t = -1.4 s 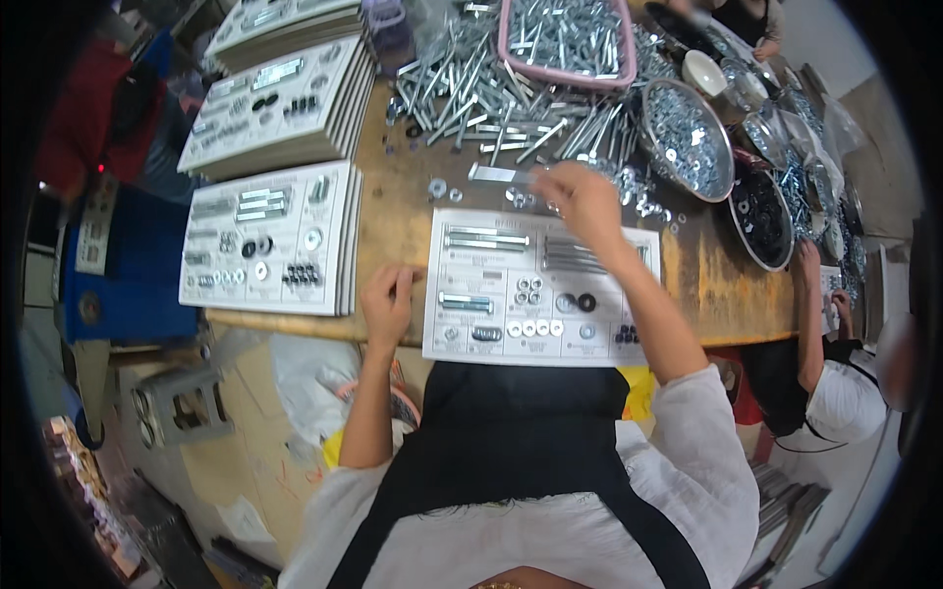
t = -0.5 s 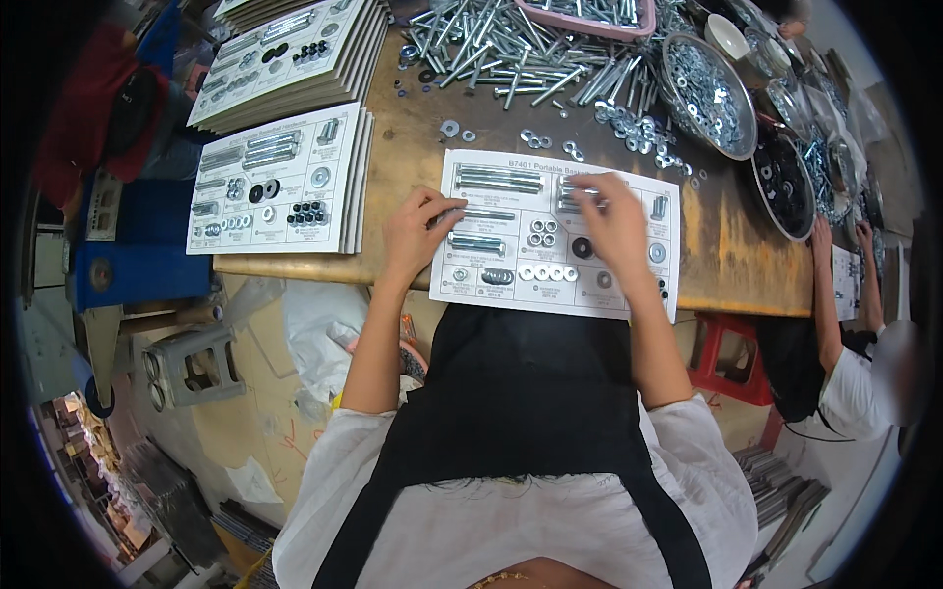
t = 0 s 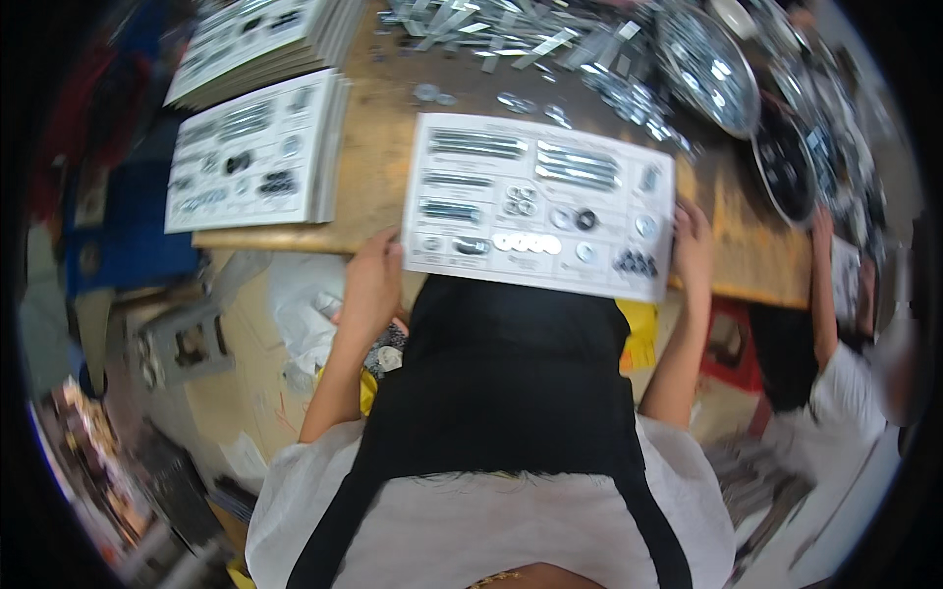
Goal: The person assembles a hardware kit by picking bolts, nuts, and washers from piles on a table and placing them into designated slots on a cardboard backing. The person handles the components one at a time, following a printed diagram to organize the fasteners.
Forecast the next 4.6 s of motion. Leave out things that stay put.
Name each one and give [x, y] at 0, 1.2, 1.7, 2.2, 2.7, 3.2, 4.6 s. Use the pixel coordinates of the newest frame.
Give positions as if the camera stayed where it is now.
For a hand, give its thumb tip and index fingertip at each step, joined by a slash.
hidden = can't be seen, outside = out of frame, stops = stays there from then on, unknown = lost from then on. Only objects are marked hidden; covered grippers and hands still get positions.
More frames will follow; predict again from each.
white hardware kit card: [539, 203] [351, 160] [245, 147] stops
thin steel bolt: [458, 180] [267, 140] [186, 145] [192, 149] stops
left hand: [395, 244]/[393, 230] [233, 224]/[231, 184] [164, 201]/[170, 171] [160, 203]/[164, 186] [460, 159]/[436, 107] [509, 183]/[477, 134] [498, 180]/[499, 165]
right hand: [682, 214]/[679, 203] [549, 105]/[535, 91] [340, 107]/[338, 97] [361, 108]/[354, 102] [596, 232]/[585, 224] [528, 288]/[514, 290] [660, 214]/[644, 200]

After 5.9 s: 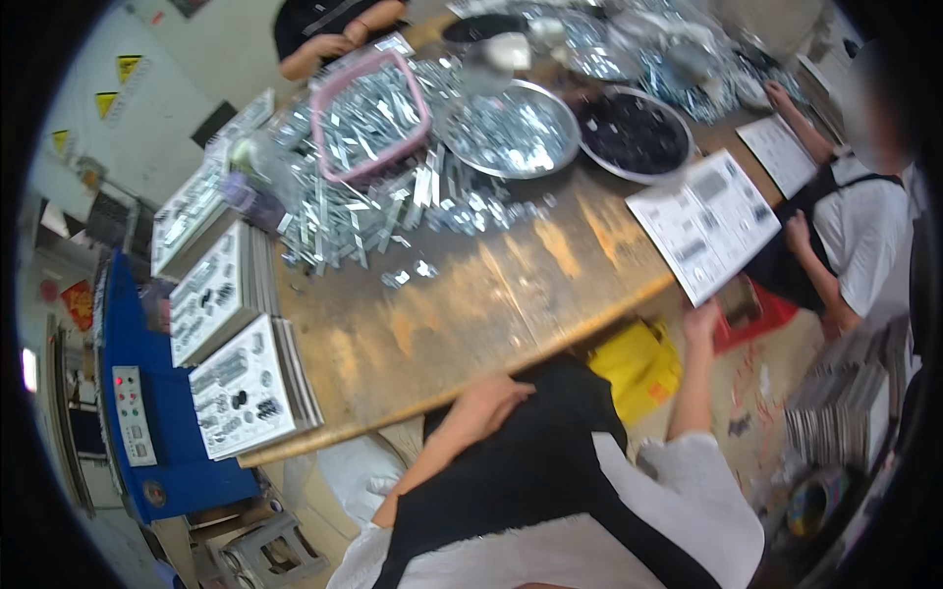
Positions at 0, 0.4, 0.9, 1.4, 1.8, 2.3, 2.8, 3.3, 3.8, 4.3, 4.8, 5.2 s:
white hardware kit card: [703, 224] [709, 224] [648, 263] [511, 330] [471, 342] stops
pair of long steel bolts: hidden hidden hidden hidden hidden hidden [363, 236] [372, 240] [352, 265] [382, 323] [378, 332] [398, 329]
long steel bolt: hidden hidden hidden hidden [395, 225] [395, 225] [395, 225] [395, 225] [398, 232] [369, 244] [375, 321] [395, 321]
left hand: [520, 402]/[535, 391] [553, 388]/[559, 376] [589, 358]/[599, 363] [464, 398]/[476, 408] [395, 415]/[407, 429] [371, 286]/[374, 290] [366, 233]/[364, 239] [381, 241]/[371, 227] [349, 283]/[347, 275] [384, 337]/[383, 327] [381, 342]/[370, 321] [395, 341]/[393, 319]
right hand: [714, 288]/[705, 277] [731, 262]/[724, 256] [673, 304]/[666, 297] [542, 394]/[529, 383] [476, 419]/[465, 421] [573, 272]/[560, 266] [611, 260]/[599, 259] [607, 260]/[596, 259] [411, 220]/[400, 219] [402, 240]/[396, 233] [406, 302]/[405, 296] [436, 294]/[435, 291]

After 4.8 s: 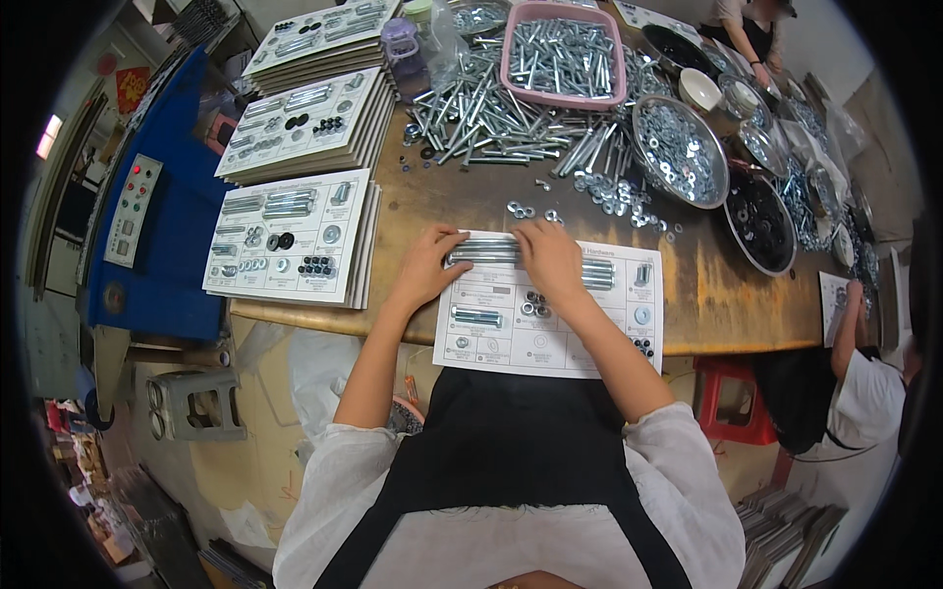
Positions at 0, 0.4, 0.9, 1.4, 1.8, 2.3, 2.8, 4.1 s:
pair of long steel bolts: [483, 253] [501, 260] stops
long steel bolt: [486, 241] [505, 252] stops
thin steel bolt: hidden hidden hidden hidden [486, 66] [483, 280] stops
left hand: [467, 263]/[466, 238] [481, 269]/[490, 247] [480, 251]/[480, 236] [517, 88]/[512, 82] [502, 75]/[495, 78] [466, 280]/[468, 271] [463, 287]/[469, 279] [515, 211]/[510, 205]
right hand: [518, 239]/[518, 233] [547, 248]/[544, 244] [658, 268]/[654, 253] [689, 318]/[685, 308] [688, 320]/[684, 307] [690, 320]/[685, 309] [690, 319]/[685, 307] [555, 219]/[561, 210]

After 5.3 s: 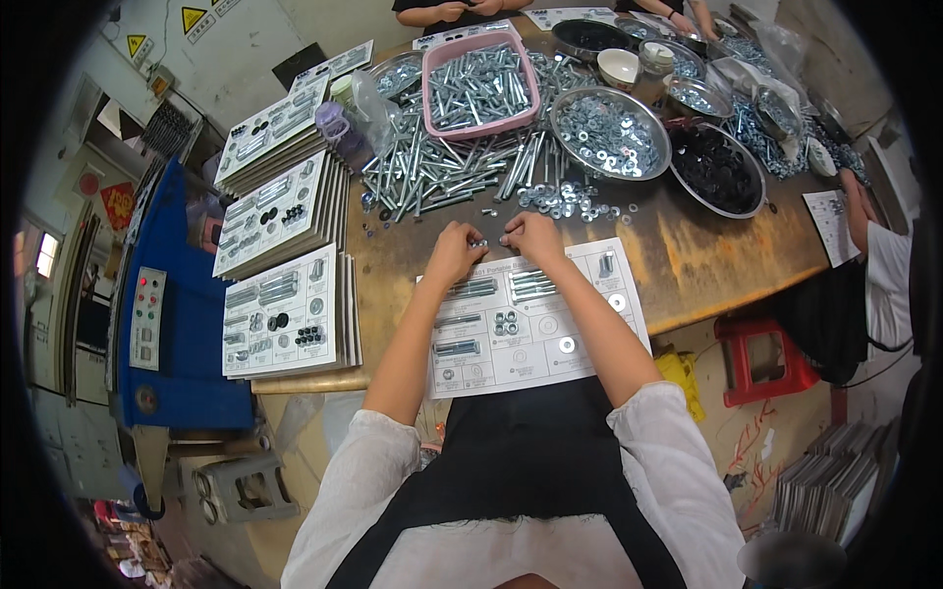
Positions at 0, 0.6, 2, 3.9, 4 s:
bunch of small steel washers: [477, 244] [490, 241] [479, 369] [467, 372] [467, 372]
left hand: [483, 248]/[475, 238] [491, 250]/[487, 236] [482, 378]/[481, 362] [399, 337]/[398, 339] [398, 338]/[398, 340]
right hand: [504, 240]/[510, 233] [501, 235]/[500, 235] [529, 291]/[520, 286] [589, 127]/[592, 149] [596, 124]/[591, 143]

